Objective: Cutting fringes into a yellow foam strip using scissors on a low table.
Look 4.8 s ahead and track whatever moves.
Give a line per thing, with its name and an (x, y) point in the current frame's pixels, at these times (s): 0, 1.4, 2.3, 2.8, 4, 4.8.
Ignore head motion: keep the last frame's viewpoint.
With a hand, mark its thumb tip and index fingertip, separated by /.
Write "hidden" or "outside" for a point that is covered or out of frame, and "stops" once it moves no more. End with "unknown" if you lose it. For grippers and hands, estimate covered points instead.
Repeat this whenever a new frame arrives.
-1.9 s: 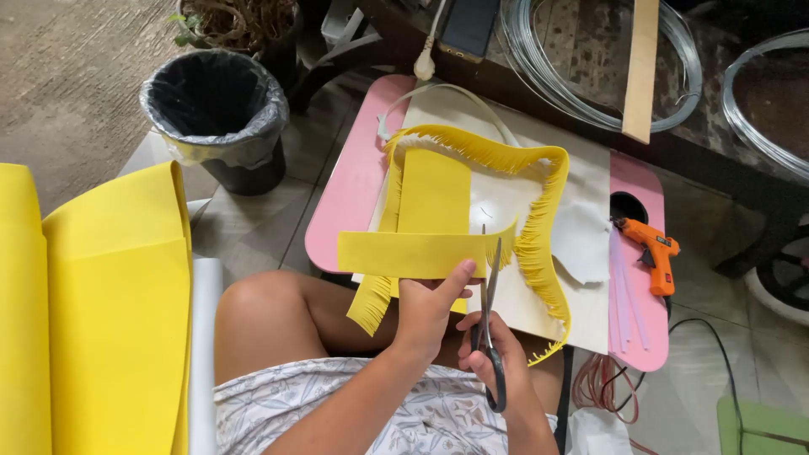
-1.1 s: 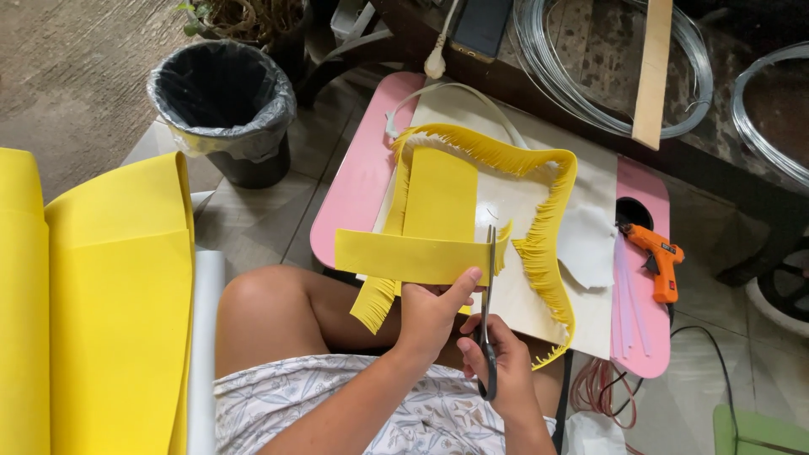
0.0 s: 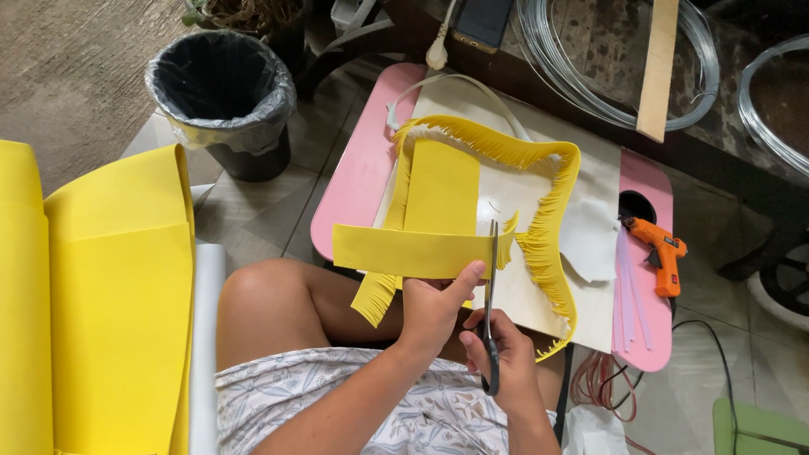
black-handled scissors: (488, 306) (489, 312) (489, 312) (489, 307) (490, 319) (505, 416)
partly fringed yellow foam strip: (423, 254) (427, 256) (429, 258) (425, 257) (429, 260) (430, 360)
left hand: (478, 271)/(472, 264) (481, 272)/(475, 269) (482, 275)/(477, 275) (481, 274)/(477, 277) (483, 275)/(478, 277) (501, 387)/(491, 373)
right hand: (462, 338)/(470, 326) (463, 347)/(466, 320) (463, 344)/(466, 322) (464, 338)/(471, 327) (470, 354)/(468, 327) outside/(476, 414)

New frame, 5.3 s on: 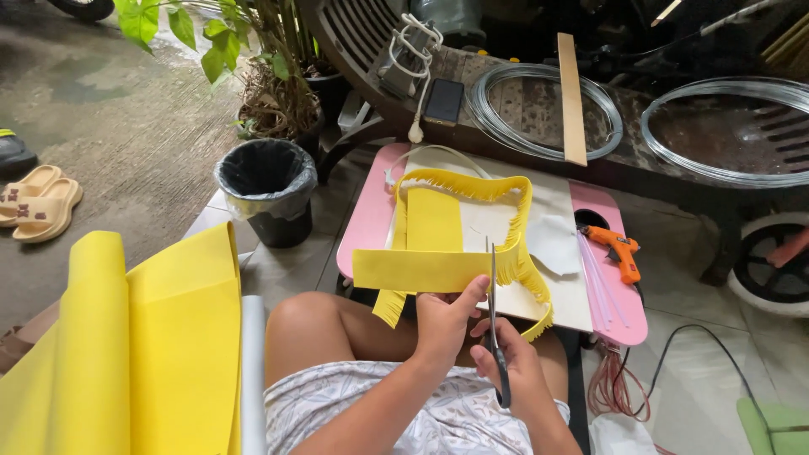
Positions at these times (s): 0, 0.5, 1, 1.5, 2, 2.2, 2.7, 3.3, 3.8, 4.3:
black-handled scissors: (493, 321) (491, 324) (494, 323) (491, 326) (489, 315) (484, 310) (487, 295) (481, 283) stops
partly fringed yellow foam strip: (432, 272) (433, 276) (434, 270) (433, 271) (437, 266) (434, 262) (446, 242) (437, 236) stops
left hand: (481, 282)/(481, 282) (478, 289)/(476, 285) (481, 285)/(481, 285) (476, 283)/(476, 289) (477, 278)/(478, 284) (474, 272)/(474, 275) (480, 253)/(478, 260) (467, 245)/(465, 244) stops
right hand: (473, 349)/(476, 332) (473, 353)/(475, 342) (473, 353)/(477, 335) (474, 358)/(472, 335) (469, 339)/(473, 329) (465, 332)/(468, 326) (471, 308)/(471, 302) (463, 302)/(467, 298) stops

